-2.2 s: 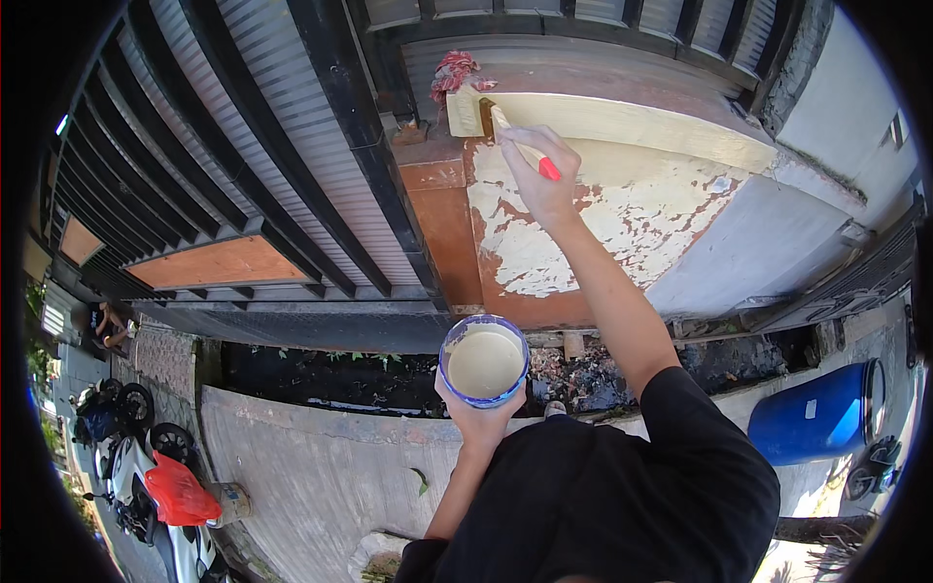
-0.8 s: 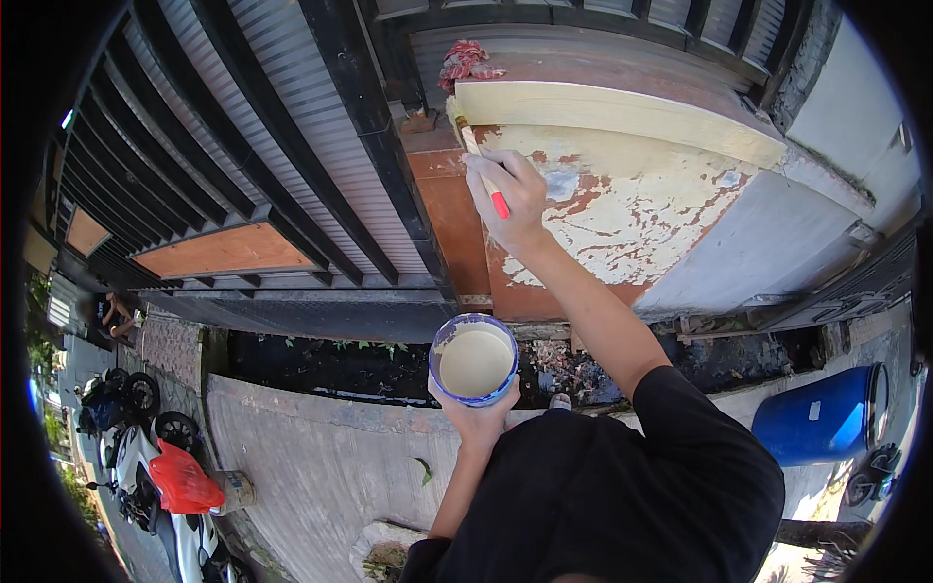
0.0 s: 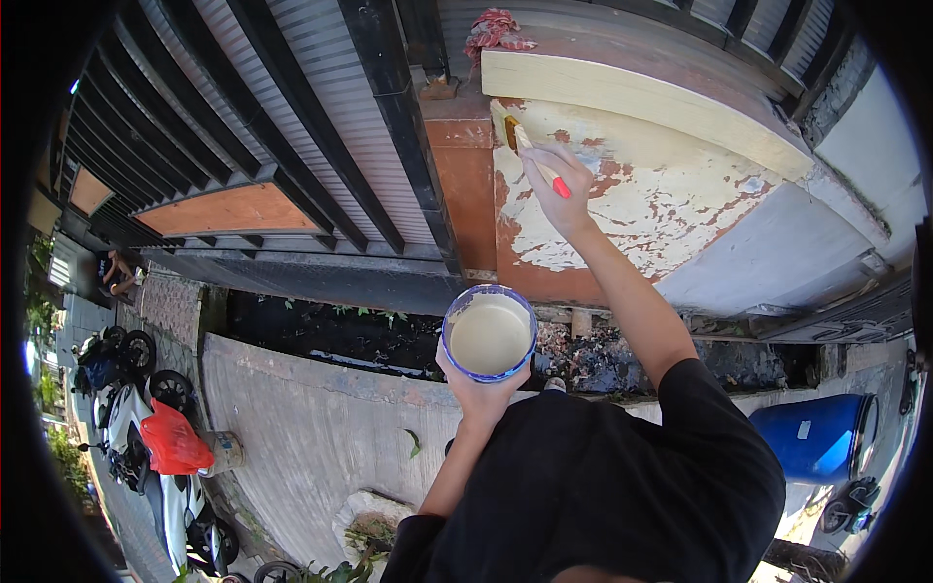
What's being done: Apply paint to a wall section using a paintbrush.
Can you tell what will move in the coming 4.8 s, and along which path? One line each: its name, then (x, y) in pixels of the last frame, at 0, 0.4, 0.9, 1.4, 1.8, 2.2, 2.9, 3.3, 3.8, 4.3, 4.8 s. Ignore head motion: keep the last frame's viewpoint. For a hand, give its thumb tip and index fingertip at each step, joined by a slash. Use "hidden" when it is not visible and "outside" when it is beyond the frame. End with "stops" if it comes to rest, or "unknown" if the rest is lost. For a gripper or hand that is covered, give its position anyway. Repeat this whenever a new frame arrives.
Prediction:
paintbrush with red-tipped handle: (529, 150) (603, 173) (614, 145) (545, 161) (544, 132) (628, 140) (545, 135) (653, 182) (520, 129) (516, 132) (520, 156)
small blue paint tub: (488, 335) (482, 335) (484, 333) (489, 340) (495, 335) (502, 327) (513, 332) stops
left hand: (525, 360)/(450, 329) (521, 359)/(445, 329) (520, 360)/(448, 326) (524, 370)/(448, 333) (533, 363)/(455, 330) (541, 355)/(468, 318) (547, 362)/(477, 321) stops
right hand: (528, 161)/(527, 149) (593, 180)/(595, 168) (613, 154)/(614, 146) (566, 186)/(551, 178) (582, 156)/(561, 149) (652, 172)/(640, 161) (573, 165)/(554, 150) (666, 208)/(662, 198) (548, 148)/(539, 143) (548, 154)/(542, 149) (546, 181)/(543, 176)

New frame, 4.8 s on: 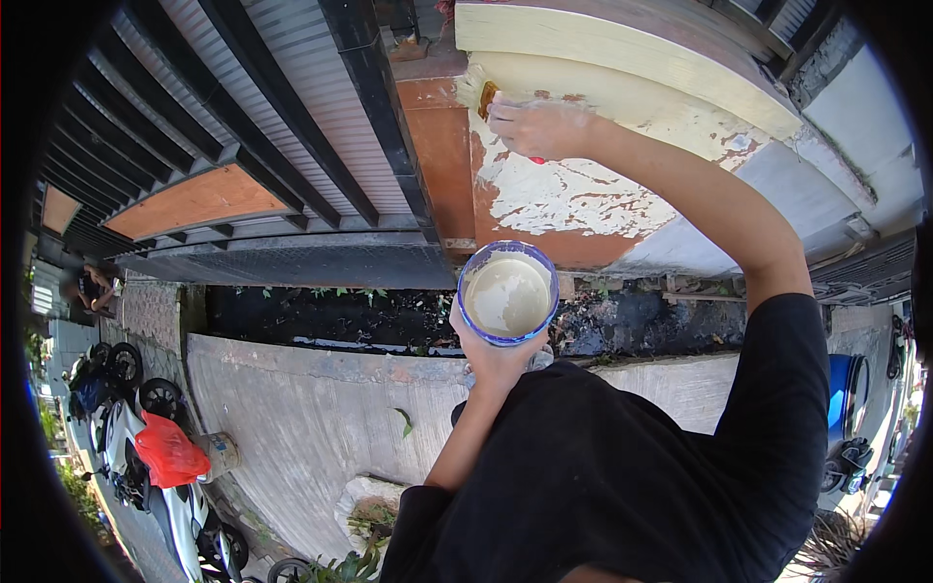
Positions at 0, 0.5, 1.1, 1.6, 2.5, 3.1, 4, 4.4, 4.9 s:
paintbrush with red-tipped handle: (501, 114) (500, 118) (498, 142) (501, 145) (504, 115) (588, 142) (661, 186) (621, 251) (585, 276)
small blue paint tub: (507, 294) (502, 298) (489, 299) (481, 297) (476, 298) (472, 299) (509, 290) (537, 293) (550, 293)
left hand: (545, 325)/(465, 285) (539, 327)/(458, 289) (533, 328)/(453, 291) (526, 324)/(448, 288) unknown
right hand: (530, 139)/(527, 134) (517, 153)/(515, 148) (508, 171)/(508, 167) (504, 169)/(507, 169) (498, 127)/(504, 112) (582, 145)/(586, 145) (667, 176)/(675, 176) (623, 237)/(640, 232) (582, 274)/(591, 268)

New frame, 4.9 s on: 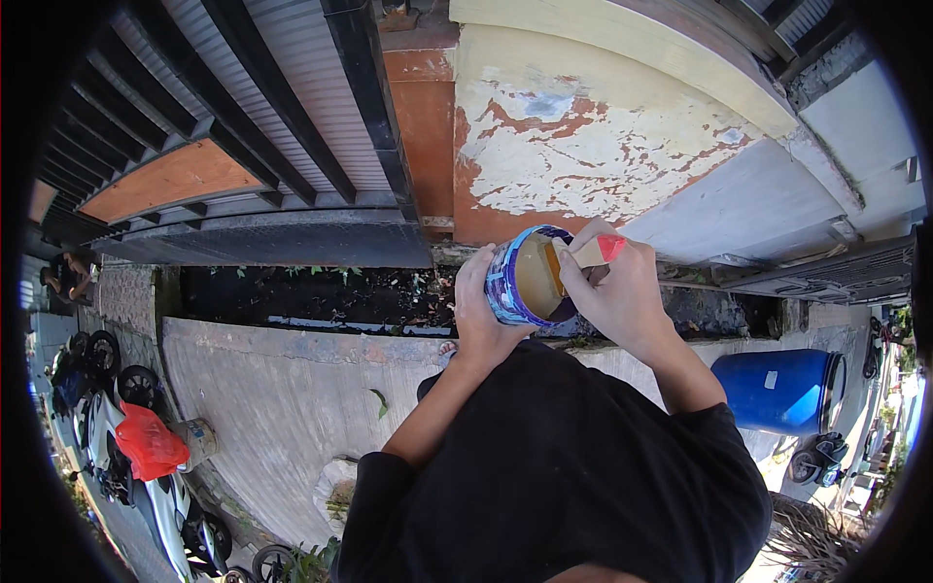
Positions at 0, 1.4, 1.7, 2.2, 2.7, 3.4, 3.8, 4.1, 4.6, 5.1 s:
paintbrush with red-tipped handle: (571, 261) (594, 273) (594, 275) (603, 277) (604, 277) (642, 278) (631, 282) (629, 290) (651, 277) (714, 229)
small blue paint tub: (532, 277) (553, 287) (558, 290) (557, 287) (561, 288) (559, 286) (569, 288) (575, 291) (584, 278) (600, 260)
left hand: (543, 316)/(489, 252) (558, 328)/(515, 257) (561, 328)/(522, 261) (554, 330)/(521, 259) (556, 329)/(525, 259) (553, 327)/(524, 258) (561, 330)/(533, 258) (565, 329)/(543, 260) (586, 320)/(555, 249) (613, 300)/(579, 231)
right hand: (568, 259)/(578, 253) (595, 272)/(604, 271) (595, 275)/(604, 275) (600, 279)/(608, 277) (605, 283)/(612, 279) (640, 273)/(646, 273) (632, 279)/(640, 276) (629, 289)/(634, 287) (674, 274)/(661, 265) (728, 244)/(720, 227)

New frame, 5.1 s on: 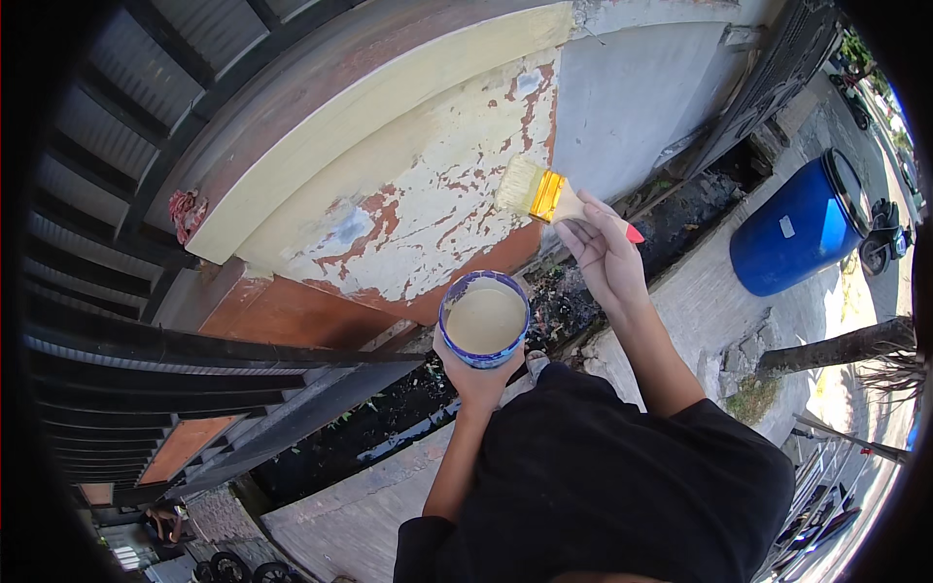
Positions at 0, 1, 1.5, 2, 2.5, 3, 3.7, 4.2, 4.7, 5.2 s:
paintbrush with red-tipped handle: (567, 206) (544, 80) (560, 90) (500, 102) (564, 81) (561, 99) (573, 84) (434, 166) (442, 129) (550, 104)
small blue paint tub: (484, 321) (452, 348) (449, 348) (441, 348) (444, 345) (447, 344) (448, 348) (436, 348) (436, 359) (440, 366)
left hand: (523, 343)/(448, 313) (504, 362)/(426, 332) (501, 361)/(420, 332) (496, 358)/(414, 334) (497, 358)/(416, 331) (500, 356)/(420, 328) (499, 359)/(419, 330) (490, 357)/(410, 333) (492, 364)/(412, 342) (492, 371)/(414, 348)
right hand: (594, 209)/(576, 196) (529, 95)/(535, 76) (539, 104)/(540, 90) (499, 120)/(498, 105) (548, 93)/(549, 78) (538, 116)/(540, 104) (554, 96)/(556, 84) (437, 186)/(431, 171) (431, 155)/(429, 136) (523, 118)/(520, 105)

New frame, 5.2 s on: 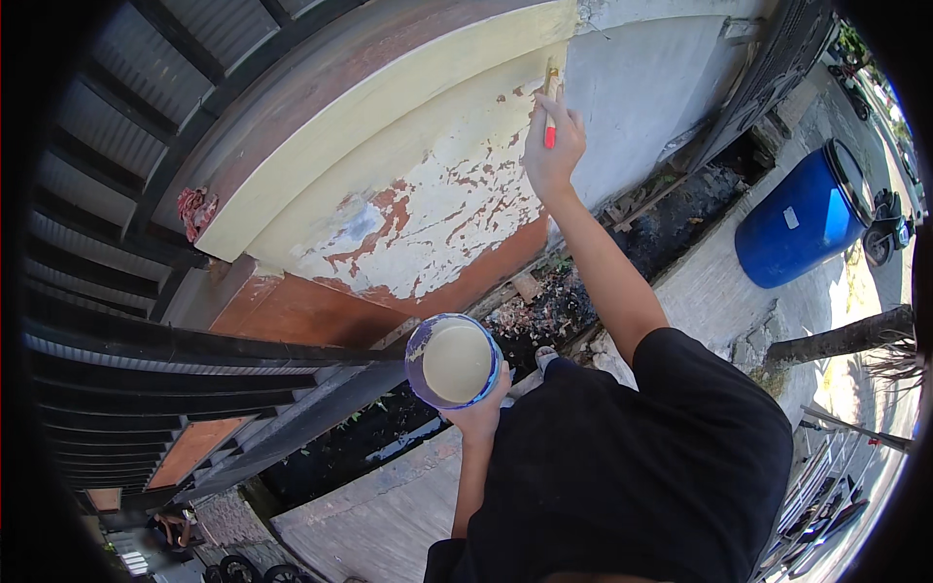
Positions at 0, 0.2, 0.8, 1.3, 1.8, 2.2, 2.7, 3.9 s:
paintbrush with red-tipped handle: (553, 99) (475, 108) (432, 190) (484, 106) (335, 249) (357, 207) (538, 96) (321, 234)
small blue paint tub: (453, 361) (450, 367) (442, 375) (435, 381) (434, 381) (443, 367) (459, 353) (426, 384)
left hand: (504, 365)/(427, 345) (502, 368)/(425, 349) (494, 373)/(415, 360) (488, 376)/(411, 364) (485, 378)/(412, 369) (495, 368)/(416, 357) (509, 360)/(439, 338) (476, 381)/(408, 375)
right hand: (526, 113)/(523, 101) (466, 125)/(462, 110) (438, 211)/(428, 197) (471, 118)/(468, 105) (344, 278)/(331, 267) (369, 223)/(356, 218) (542, 106)/(536, 98) (325, 259)/(312, 245)

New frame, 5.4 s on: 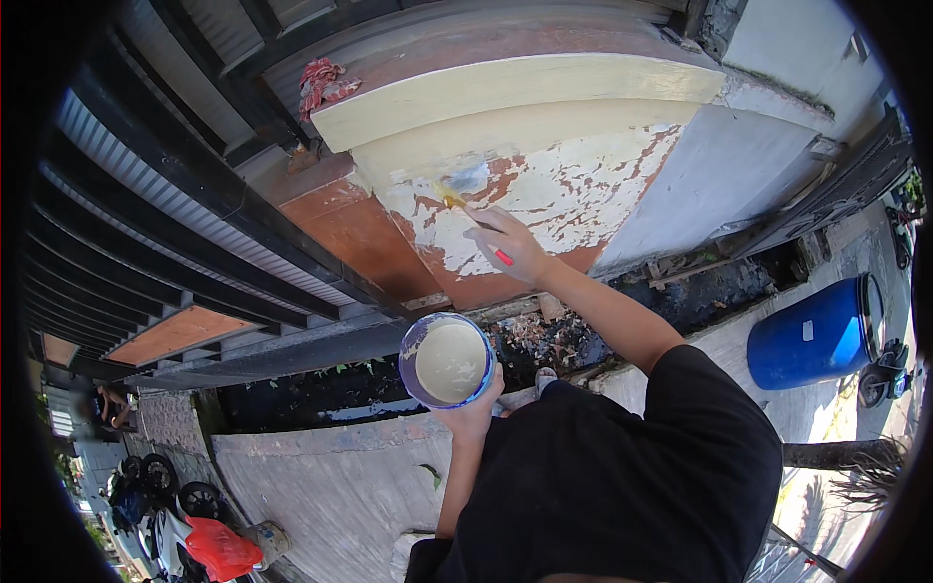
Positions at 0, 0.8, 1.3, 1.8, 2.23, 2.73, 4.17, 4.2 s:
paintbrush with red-tipped handle: (474, 219) (551, 205) (617, 230) (582, 313) (575, 318) (588, 311) (598, 309) (598, 308)
small blue paint tub: (448, 361) (490, 337) (516, 327) (538, 326) (542, 333) (543, 333) (554, 332) (555, 332)
left hand: (499, 368)/(441, 346) (532, 357)/(460, 327) (543, 355)/(471, 316) (559, 356)/(494, 313) (557, 360)/(495, 322) (562, 364)/(495, 322) (571, 362)/(509, 314) (572, 363)/(511, 314)
right hand: (481, 236)/(472, 229) (556, 215)/(555, 207) (635, 224)/(633, 218) (579, 303)/(586, 302) (568, 310)/(579, 312) (585, 306)/(596, 301) (595, 310)/(599, 304) (594, 310)/(598, 303)

